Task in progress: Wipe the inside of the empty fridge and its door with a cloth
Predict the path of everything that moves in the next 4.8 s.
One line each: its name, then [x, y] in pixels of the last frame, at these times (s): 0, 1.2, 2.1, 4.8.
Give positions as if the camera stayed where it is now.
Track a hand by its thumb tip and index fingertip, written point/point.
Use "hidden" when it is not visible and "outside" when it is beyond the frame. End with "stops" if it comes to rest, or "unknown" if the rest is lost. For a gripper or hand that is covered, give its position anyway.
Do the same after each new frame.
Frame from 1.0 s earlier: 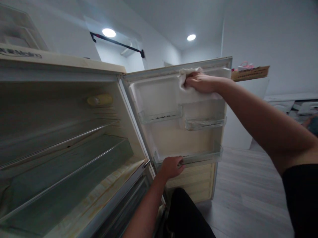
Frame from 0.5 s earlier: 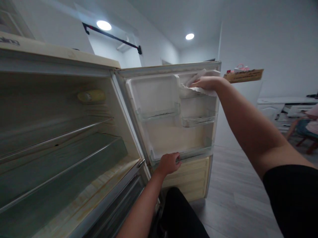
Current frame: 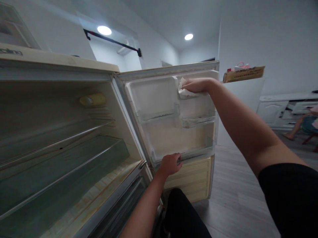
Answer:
white cloth: [191, 89] [209, 88] [214, 82] hidden
left hand: [181, 164]/[180, 161] [182, 169]/[177, 162] [182, 165]/[177, 161] [177, 171]/[173, 171]
right hand: [180, 90]/[182, 93] [194, 89]/[195, 90] [220, 87]/[209, 83] unknown

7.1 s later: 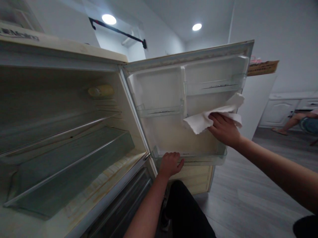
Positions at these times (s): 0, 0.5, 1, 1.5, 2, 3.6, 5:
white cloth: [214, 117] [207, 141] [195, 141] [206, 141] [172, 130] [201, 126] [204, 144]
left hand: [183, 159]/[179, 158] [184, 157]/[180, 156] [181, 163]/[177, 160] [181, 163]/[177, 160] [185, 156]/[180, 153] [186, 154]/[182, 152] [188, 159]/[181, 156]
right hand: [211, 128]/[208, 126] [210, 142]/[209, 142] [202, 144]/[203, 145] [211, 144]/[209, 143] [169, 139]/[172, 136] [202, 134]/[201, 135] [204, 143]/[203, 146]

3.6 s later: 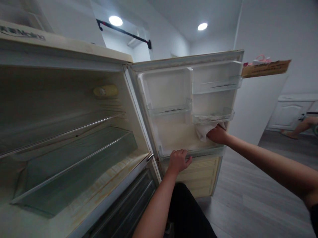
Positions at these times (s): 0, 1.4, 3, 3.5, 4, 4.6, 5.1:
white cloth: [206, 128] [209, 147] hidden [176, 154] [160, 161] [191, 156] [209, 140]
left hand: [190, 157]/[186, 155] [192, 163]/[185, 159] [168, 169]/[166, 159] [170, 172]/[167, 160] [154, 167]/[150, 163] [173, 164]/[169, 154] [177, 160]/[172, 152]
right hand: [207, 137]/[206, 138] [209, 146]/[208, 149] unknown

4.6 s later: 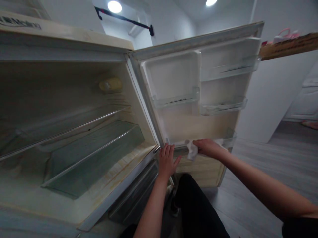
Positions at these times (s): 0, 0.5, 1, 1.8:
white cloth: [198, 148] [217, 132] hidden hidden
right hand: [197, 151]/[195, 147] [220, 134]/[216, 131] unknown

